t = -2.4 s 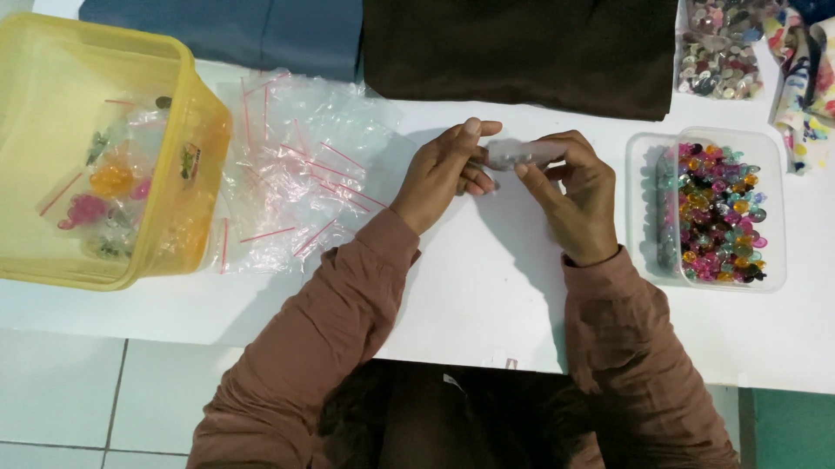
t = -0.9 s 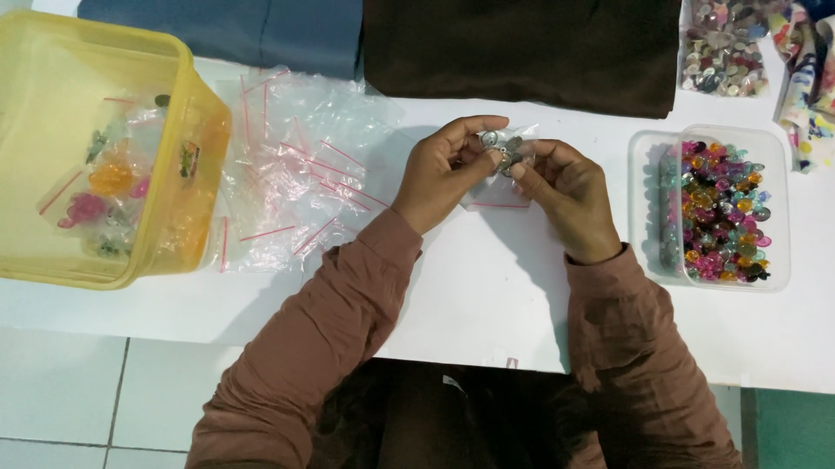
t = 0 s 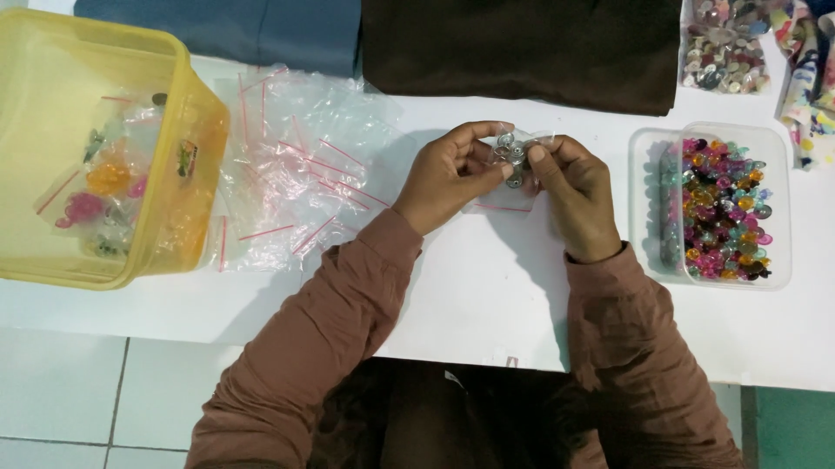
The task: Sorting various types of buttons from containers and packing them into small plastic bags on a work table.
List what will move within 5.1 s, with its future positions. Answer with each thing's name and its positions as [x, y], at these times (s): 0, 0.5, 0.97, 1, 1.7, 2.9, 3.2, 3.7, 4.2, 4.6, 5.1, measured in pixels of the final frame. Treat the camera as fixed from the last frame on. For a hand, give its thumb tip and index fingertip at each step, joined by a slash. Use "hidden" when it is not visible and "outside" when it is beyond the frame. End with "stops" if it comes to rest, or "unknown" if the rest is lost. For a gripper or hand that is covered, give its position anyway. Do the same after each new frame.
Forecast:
small clear zip bag of gray buttons: [511, 167] [510, 165] [514, 165] [514, 165] [511, 159] [510, 165] [515, 160] [525, 150] [513, 136] [519, 137] [524, 150]
left hand: [508, 172]/[506, 132] [506, 173]/[512, 135] [507, 163]/[508, 129] [507, 162]/[508, 129] [496, 149]/[492, 105] [502, 162]/[504, 118] [507, 153]/[510, 132] [515, 192]/[518, 150] [503, 171]/[510, 129] [500, 164]/[505, 143] [506, 178]/[512, 141]
right hand: [535, 149]/[524, 157] [513, 164]/[518, 167] [503, 162]/[510, 167] [501, 163]/[508, 167] [521, 171]/[508, 159] [510, 167]/[518, 163] [516, 162]/[522, 169] [539, 145]/[531, 158] [517, 165]/[520, 154] [508, 169]/[512, 163] [523, 156]/[518, 164]

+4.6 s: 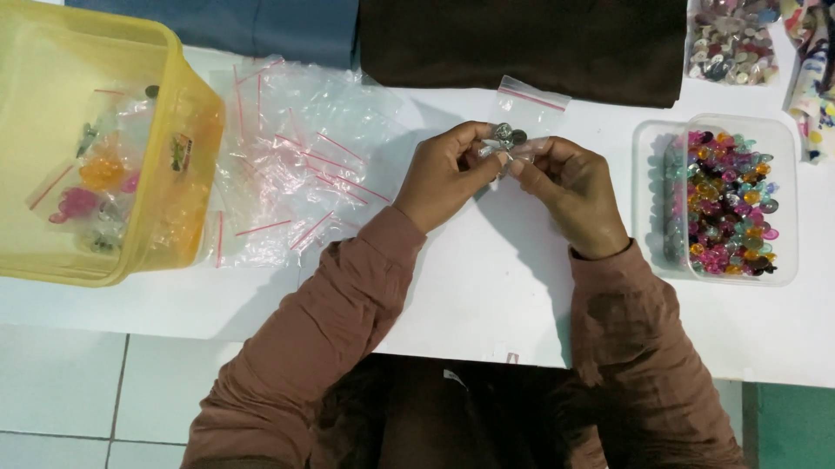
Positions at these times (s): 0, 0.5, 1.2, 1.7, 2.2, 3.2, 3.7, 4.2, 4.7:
small clear zip bag of gray buttons: [518, 130] [523, 144] [517, 147] [515, 154] [507, 157] [506, 160] [504, 167] [500, 168] [497, 173]
left hand: [498, 159]/[504, 137] [505, 172]/[511, 135] [498, 149]/[505, 151] [500, 149]/[503, 136] [491, 151]/[496, 137] [507, 149]/[508, 148] [513, 168]/[515, 148] [501, 147]/[512, 138] [499, 147]/[509, 138]
right hand: [507, 164]/[511, 157] [522, 150]/[517, 159] [530, 146]/[523, 156] [534, 143]/[527, 156] [517, 152]/[520, 164] [537, 144]/[526, 152] [534, 142]/[526, 153] [510, 162]/[516, 152] [511, 161]/[516, 154]

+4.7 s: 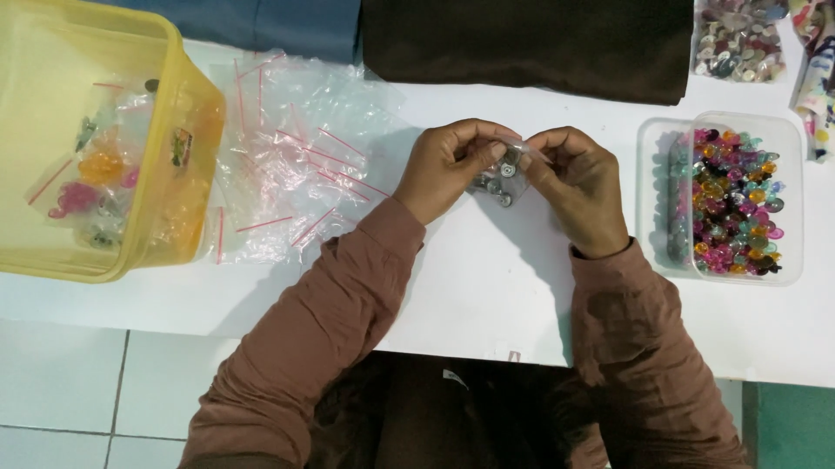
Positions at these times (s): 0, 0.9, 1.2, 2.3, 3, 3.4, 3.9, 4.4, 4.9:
small clear zip bag of gray buttons: [501, 171] [499, 180] [499, 174] [495, 134] [504, 139] [519, 135] [520, 133] [530, 141] [535, 152]
left hand: [503, 144]/[514, 135] [520, 174]/[521, 147] [507, 158]/[514, 146] [510, 167]/[515, 126] [509, 179]/[511, 120] [500, 162]/[502, 102] [506, 168]/[507, 125] [511, 181]/[515, 131] [514, 171]/[516, 162]
right hand: [516, 158]/[521, 151] [511, 165]/[522, 163] [523, 151]/[522, 159] [526, 155]/[524, 138] [514, 159]/[519, 145] [511, 160]/[520, 151] [522, 152]/[522, 154] [531, 144]/[526, 153] [557, 132]/[552, 141]

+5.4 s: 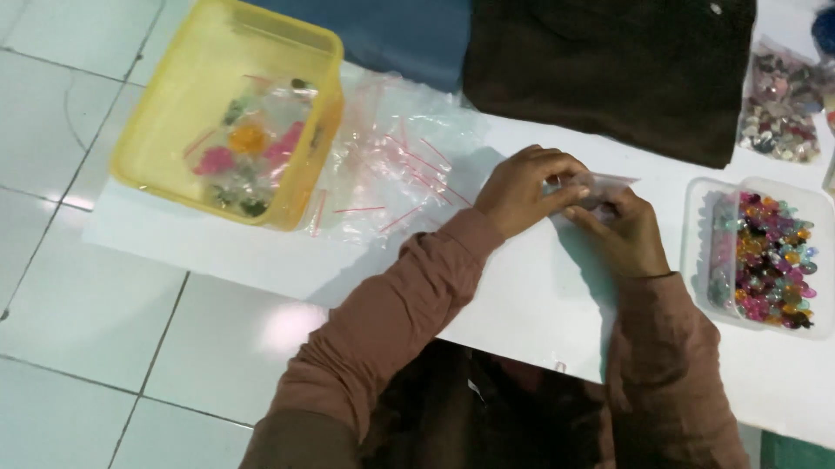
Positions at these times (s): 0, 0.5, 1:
small clear zip bag of gray buttons: [594, 195] [345, 111] [313, 101]
left hand: [583, 191]/[585, 176] [289, 129]/[307, 115] [300, 152]/[314, 146]
right hand: [563, 211]/[581, 206] [375, 107]/[351, 94] [377, 106]/[349, 111]

